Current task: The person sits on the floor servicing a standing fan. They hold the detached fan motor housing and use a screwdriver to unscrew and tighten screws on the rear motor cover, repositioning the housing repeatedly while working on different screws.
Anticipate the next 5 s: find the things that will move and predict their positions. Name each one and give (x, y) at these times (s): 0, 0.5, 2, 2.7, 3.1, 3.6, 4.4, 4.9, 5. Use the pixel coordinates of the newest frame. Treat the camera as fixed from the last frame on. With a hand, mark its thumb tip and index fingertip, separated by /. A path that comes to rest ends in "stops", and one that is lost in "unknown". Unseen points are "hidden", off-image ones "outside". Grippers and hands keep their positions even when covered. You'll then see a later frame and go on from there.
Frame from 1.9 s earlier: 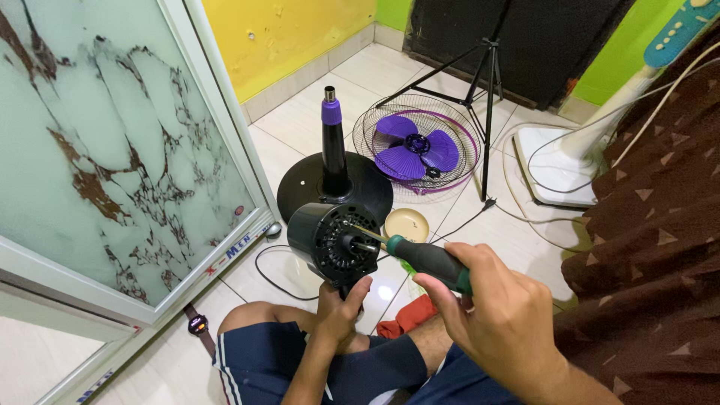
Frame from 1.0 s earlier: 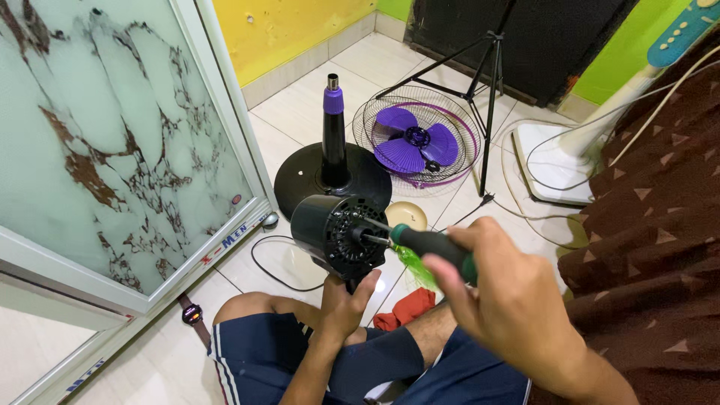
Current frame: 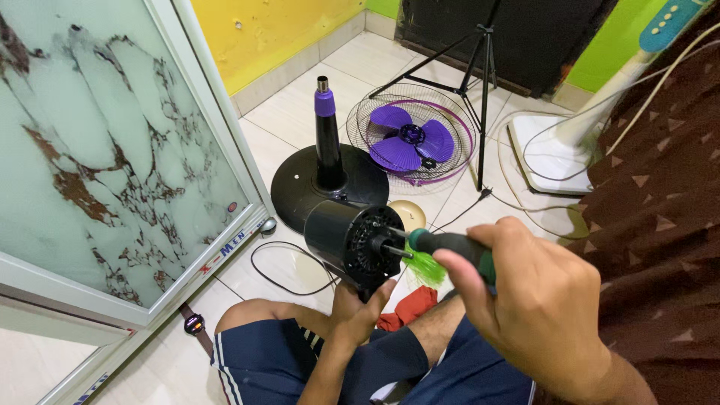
black fan motor housing: (353, 240) (354, 237) (324, 235) (341, 240) (344, 241) (353, 241) (356, 242) (341, 240) (337, 241)
green and black screwdriver: (447, 246) (452, 245) (414, 229) (431, 233) (432, 237) (437, 255) (458, 243) (445, 236) (443, 232)
left hand: (390, 284)/(386, 277) (390, 282)/(388, 275) (361, 273)/(363, 275) (379, 281)/(377, 268) (381, 284)/(378, 269) (389, 285)/(387, 273) (394, 287)/(389, 276) (380, 282)/(376, 269) (377, 280)/(372, 268)
right hand: (437, 257)/(471, 231) (445, 260)/(473, 222) (421, 256)/(436, 217) (426, 255)/(446, 216) (438, 263)/(462, 214) (444, 285)/(456, 239) (445, 263)/(491, 232) (462, 238)/(488, 229) (453, 247)/(477, 211)

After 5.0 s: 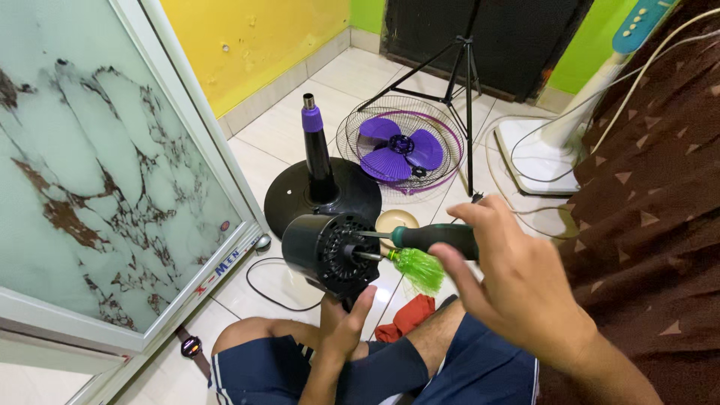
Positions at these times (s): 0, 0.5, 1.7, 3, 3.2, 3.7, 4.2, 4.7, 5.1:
black fan motor housing: (331, 253) (325, 252) (345, 269) (349, 273) (337, 262) (328, 265) (344, 265) stops
green and black screwdriver: (430, 239) (421, 237) (461, 271) (405, 237) (430, 226) (449, 271) (449, 276) (451, 282) (450, 283)
left hand: (372, 290)/(368, 278) (367, 289)/(364, 280) (383, 310)/(380, 300) (376, 323)/(369, 308) (366, 308)/(364, 303) (357, 307)/(356, 311) (370, 312)/(366, 297) stops
right hand: (441, 253)/(462, 217) (429, 259)/(445, 214) (447, 281)/(460, 241) (377, 255)/(367, 233) (414, 250)/(408, 220) (448, 293)/(483, 265) (443, 299)/(481, 271) (449, 308)/(486, 284) (446, 309)/(483, 284)

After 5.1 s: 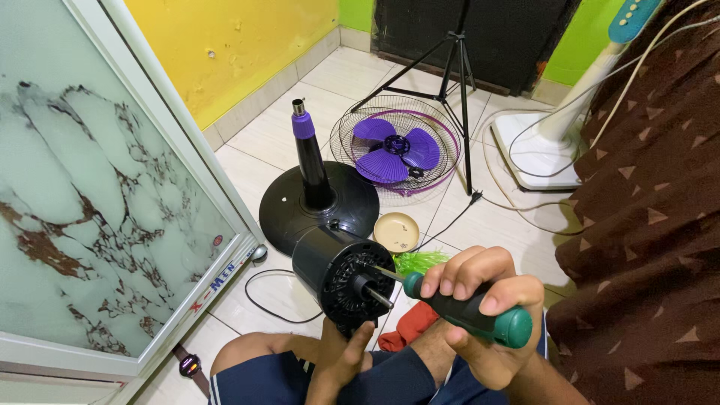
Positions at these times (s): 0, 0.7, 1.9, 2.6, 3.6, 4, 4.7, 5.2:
black fan motor housing: (342, 276) (340, 275) (344, 270) (336, 260) (319, 265) (329, 257) (341, 281) (345, 284)
green and black screwdriver: (453, 301) (449, 300) (429, 330) (436, 269) (434, 240) (448, 219) (483, 240) (499, 250)
left hand: (372, 324)/(370, 311) (370, 320)/(369, 302) (374, 318)/(373, 302) (375, 303)/(371, 289) (371, 305)/(367, 298) (391, 297)/(380, 291) (412, 313)/(393, 308) (412, 321)/(398, 316)
right hand: (451, 329)/(489, 303) (448, 331)/(488, 306) (413, 372)/(457, 350) (435, 284)/(460, 250) (462, 255)/(464, 221) (473, 231)/(475, 202) (508, 239)/(519, 215) (518, 238)/(526, 225)

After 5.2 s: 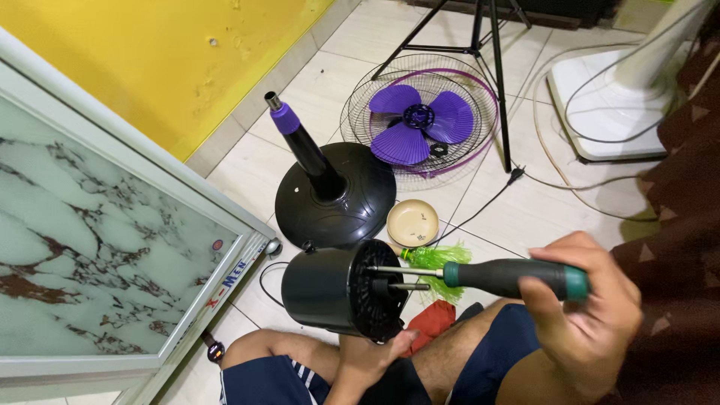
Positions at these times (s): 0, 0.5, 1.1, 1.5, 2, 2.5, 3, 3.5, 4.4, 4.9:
black fan motor housing: (342, 289) (346, 283) (345, 288) (349, 284) (344, 283) (330, 292) (354, 281) (312, 266) stops
green and black screwdriver: (497, 277) (496, 267) (500, 277) (503, 279) (492, 282) (473, 280) (521, 295) (431, 355) (388, 366) (389, 340)
left hand: (413, 332)/(400, 324) (413, 328)/(398, 306) (411, 337)/(396, 323) (413, 334)/(397, 310) (409, 334)/(395, 310) (399, 339)/(389, 329) (402, 341)/(392, 325) (354, 321)/(348, 296) (358, 324)/(356, 302) (362, 321)/(358, 298)
right hand: (521, 264)/(538, 243) (527, 256)/(536, 240) (532, 271)/(539, 253) (545, 259)/(542, 258) (517, 300)/(539, 261) (496, 290)/(516, 259) (564, 315)/(595, 290) (462, 383)/(492, 359) (399, 395)/(426, 373) (398, 355)/(422, 324)

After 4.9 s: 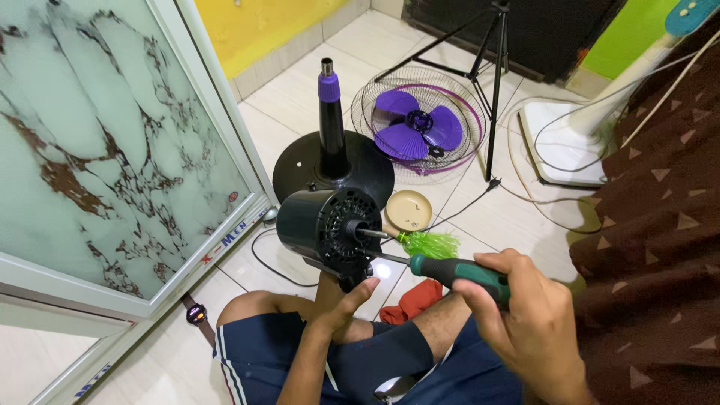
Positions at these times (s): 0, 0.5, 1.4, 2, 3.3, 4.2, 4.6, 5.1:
black fan motor housing: (330, 228) (335, 227) (327, 224) (330, 222) (327, 226) (290, 264) (292, 271) (300, 266)
green and black screwdriver: (448, 272) (455, 277) (451, 277) (453, 270) (504, 261) (383, 245) (386, 271) (386, 271)
left hand: (375, 283)/(366, 265) (382, 278)/(373, 261) (377, 275)/(369, 258) (379, 271)/(371, 256) (366, 281)/(360, 267) (301, 309)/(304, 278) (283, 303)/(280, 275) (309, 315)/(306, 284)
right hand: (454, 284)/(482, 257) (464, 304)/(486, 263) (456, 307)/(474, 262) (456, 289)/(469, 248) (511, 270)/(525, 245) (376, 257)/(378, 246) (411, 209)/(415, 201) (418, 212)/(419, 206)

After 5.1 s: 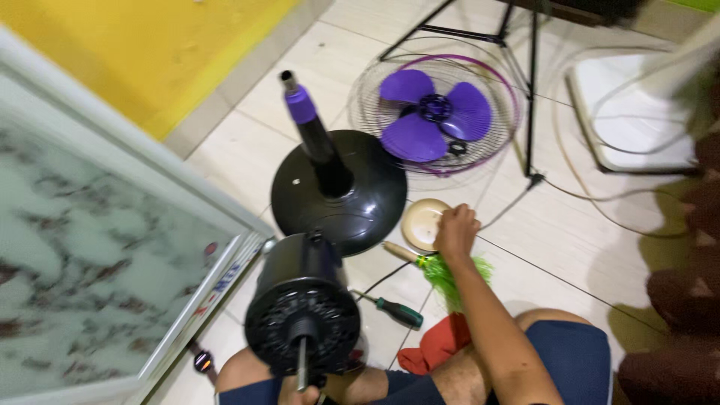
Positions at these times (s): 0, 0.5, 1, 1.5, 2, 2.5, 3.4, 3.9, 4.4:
black fan motor housing: (303, 306) (322, 289) (328, 282) (323, 278) (352, 259) (344, 277) (343, 275) (331, 280) (310, 282)
left hand: (313, 372)/(314, 320) (330, 366)/(330, 304) (344, 357)/(337, 297) (341, 351)/(335, 297) (374, 339)/(356, 288) (369, 358)/(373, 316) (371, 354)/(370, 309) (363, 357)/(357, 297) (354, 345)/(348, 299)
right hand: (439, 221)/(440, 214) (440, 224)/(448, 215) (441, 222)/(450, 212) (436, 207)/(443, 201) (389, 300)/(393, 295) (366, 317)/(365, 308) (366, 305)/(371, 296) (361, 294)/(356, 251) (346, 287)/(340, 243)

